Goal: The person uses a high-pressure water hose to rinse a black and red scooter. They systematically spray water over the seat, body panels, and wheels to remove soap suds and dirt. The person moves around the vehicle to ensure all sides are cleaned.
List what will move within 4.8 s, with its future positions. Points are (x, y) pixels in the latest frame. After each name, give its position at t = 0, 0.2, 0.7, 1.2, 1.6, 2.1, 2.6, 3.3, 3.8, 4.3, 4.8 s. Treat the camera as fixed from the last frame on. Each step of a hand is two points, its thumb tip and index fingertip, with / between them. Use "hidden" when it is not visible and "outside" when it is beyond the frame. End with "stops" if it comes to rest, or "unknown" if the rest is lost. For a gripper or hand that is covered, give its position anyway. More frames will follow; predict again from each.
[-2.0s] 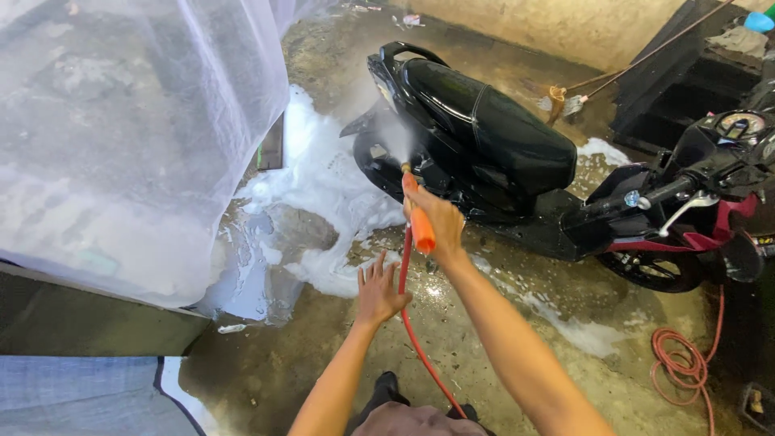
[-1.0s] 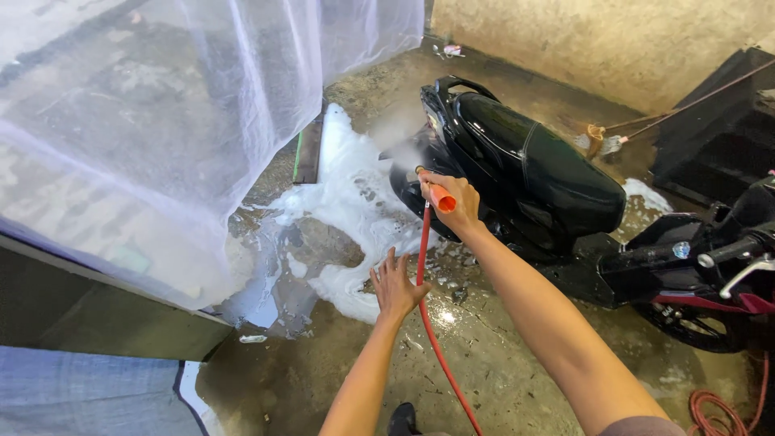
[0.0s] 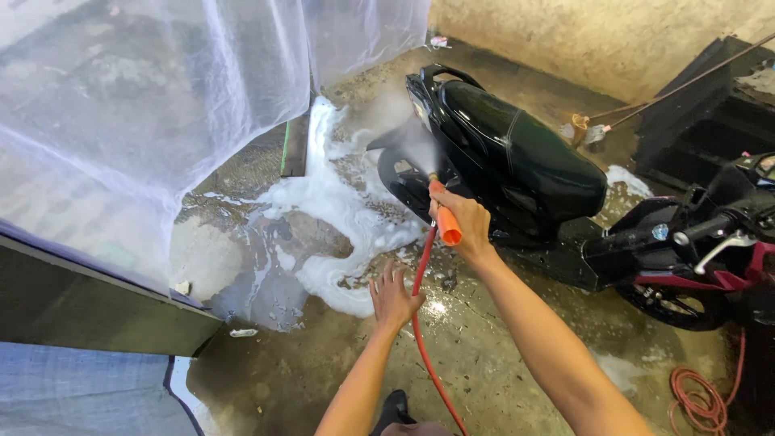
orange spray gun: (443, 213) (459, 241) (575, 332) (637, 420) outside (548, 382) (468, 317) (514, 343) (631, 429) outside (565, 376)
red hose: (415, 309) (423, 328) (471, 367) (507, 425) (500, 427) (439, 387) (391, 356) (418, 365) (493, 399) (521, 427) (454, 385)
left hand: (422, 297)/(406, 270) (429, 319)/(418, 294) (473, 371)/(473, 333) (507, 432)/(514, 388) (498, 432)/(511, 392) (433, 393)/(449, 357) (393, 361)/(400, 320) (416, 370)/(427, 333) (486, 403)/(510, 366) (515, 427)/(539, 398) (448, 392)/(466, 355)
right hand: (431, 207)/(430, 198) (445, 232)/(441, 222) (562, 317)/(561, 299) (626, 404)/(629, 386) (633, 432)/(636, 415) (539, 367)/(543, 352) (457, 305)/(459, 287) (504, 330)/(508, 311) (624, 413)/(635, 398) outside (559, 368)/(563, 352)

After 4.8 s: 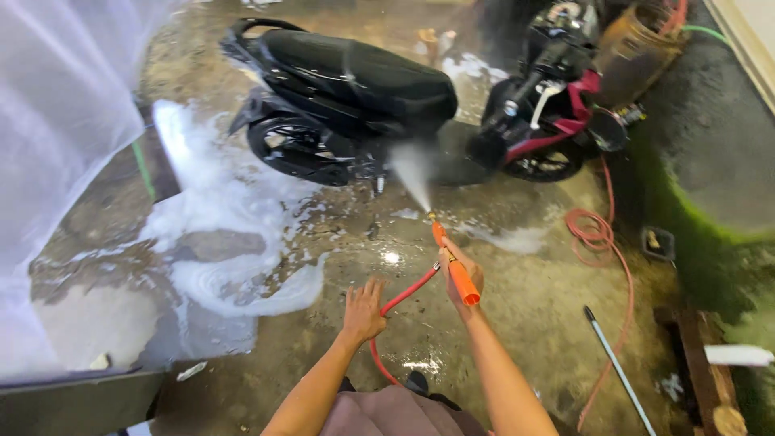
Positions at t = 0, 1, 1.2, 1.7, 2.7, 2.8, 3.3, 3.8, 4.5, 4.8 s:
orange spray gun: (451, 258) (391, 259) (388, 259) (363, 268) (395, 265) (395, 265) (400, 268) (399, 271) (396, 274) (395, 277)
red hose: (381, 312) (350, 320) (349, 319) (345, 324) (349, 324) stops
left hand: (378, 320)/(382, 283) (349, 328)/(346, 293) (349, 329)/(347, 293) (346, 332)/(344, 295) (346, 332)/(345, 293) (346, 333)/(345, 293) stops
right hand: (444, 254)/(443, 240) (380, 252)/(378, 239) (377, 255)/(374, 241) (350, 265)/(343, 250) (386, 256)/(385, 240) (386, 257)/(385, 242) (390, 261)/(391, 247) (389, 262)/(390, 249) (386, 268)/(387, 251) (383, 270)/(382, 254)

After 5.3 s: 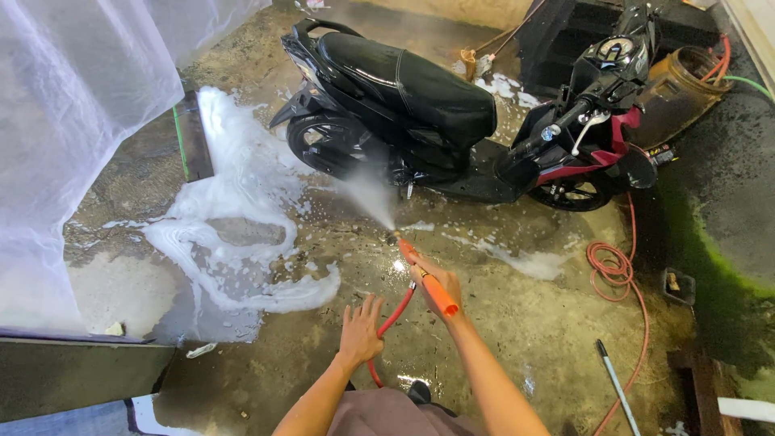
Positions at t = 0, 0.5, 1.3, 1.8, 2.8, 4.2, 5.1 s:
orange spray gun: (424, 275) (442, 271) (404, 266) (444, 270) (575, 297) (631, 288) outside
red hose: (379, 333) (383, 324) (379, 312) (383, 312) (481, 327) (543, 274) (686, 294)
left hand: (376, 337)/(380, 298) (381, 330)/(383, 288) (377, 315)/(384, 278) (379, 319)/(385, 279) (476, 328)/(485, 289) (535, 273)/(553, 250) (682, 293)/(697, 276)
right hand: (414, 272)/(412, 257) (435, 263)/(433, 256) (395, 263)/(390, 255) (433, 262)/(434, 249) (564, 289)/(561, 278) (629, 276)/(630, 275) outside

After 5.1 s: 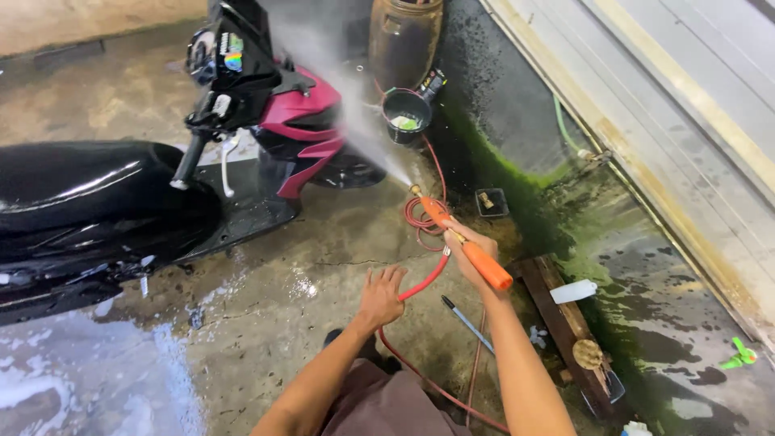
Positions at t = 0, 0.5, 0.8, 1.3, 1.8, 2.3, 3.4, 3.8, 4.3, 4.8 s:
orange spray gun: (460, 239) (466, 184) (457, 159) (444, 129) (455, 36) (422, 1) outside outside outside outside
red hose: (401, 298) (414, 247) (406, 223) (402, 206) (434, 114) (418, 83) (366, 54) (359, 46) outside outside
left hand: (396, 300)/(406, 271) (411, 247)/(416, 225) (401, 222)/(408, 205) (399, 208)/(398, 188) (433, 116)/(428, 100) (419, 84)/(413, 74) (369, 57)/(360, 58) (359, 49)/(352, 45) outside outside
right hand: (447, 237)/(445, 226) (457, 182)/(457, 172) (448, 157)/(448, 149) (436, 127)/(433, 122) (448, 37)/(442, 37) (416, 3)/(410, 1) outside outside outside outside

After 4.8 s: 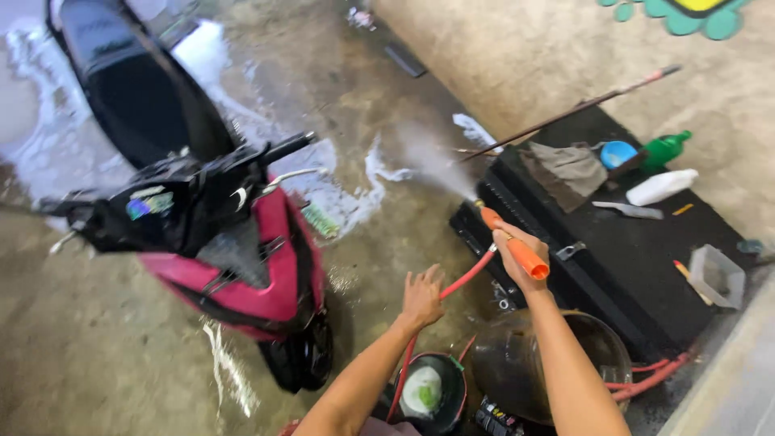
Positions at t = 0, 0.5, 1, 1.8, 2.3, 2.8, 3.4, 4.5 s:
orange spray gun: (511, 241) (545, 181) (498, 87) (424, 1) outside outside outside outside
red hose: (441, 297) (474, 242) (442, 166) (407, 71) (352, 43) (328, 20) (338, 17) outside
left hand: (435, 306)/(442, 276) (466, 248)/(475, 218) (440, 172)/(442, 156) (407, 75)/(396, 61) (355, 48)/(340, 35) (332, 22)/(315, 16) (341, 17)/(325, 17) outside
right hand: (496, 236)/(495, 224) (535, 180)/(530, 177) (482, 89)/(479, 94) (414, 3)/(415, 5) outside outside outside outside

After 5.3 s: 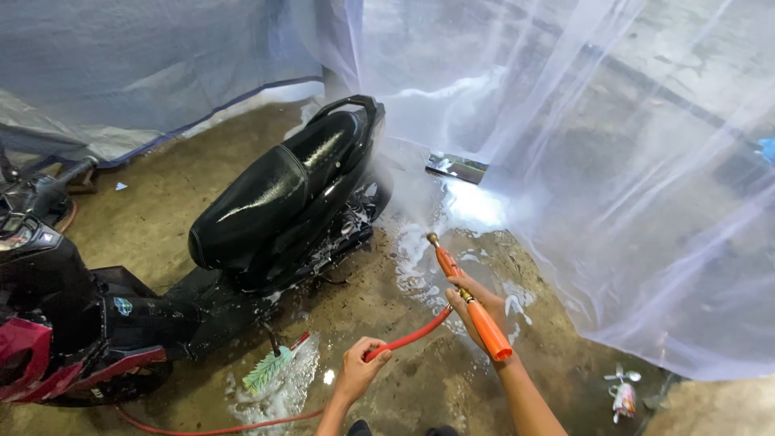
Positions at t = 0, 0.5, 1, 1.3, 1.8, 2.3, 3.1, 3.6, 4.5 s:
orange spray gun: (466, 297) (513, 262) (562, 296) (571, 327) (584, 342) (598, 321) (579, 322) (586, 328) (554, 339)
red hose: (369, 355) (424, 328) (466, 366) (467, 398) (473, 418) (489, 396) (486, 396) (482, 393) (472, 421)
left hand: (392, 353)/(387, 352) (443, 324)/(431, 335) (493, 358)/(481, 365) (498, 389)/(483, 396) (506, 403)/(486, 409) (517, 382)/(498, 392) (510, 382)/(494, 392) (510, 382)/(490, 390) (499, 406)/(482, 416)
right hand: (449, 297)/(450, 281) (494, 263)/(493, 248) (547, 304)/(543, 285) (553, 333)/(549, 314) (565, 343)/(557, 325) (583, 330)/(574, 307) (566, 328)/(562, 312) (572, 331)/(568, 313) (542, 350)/(535, 329)

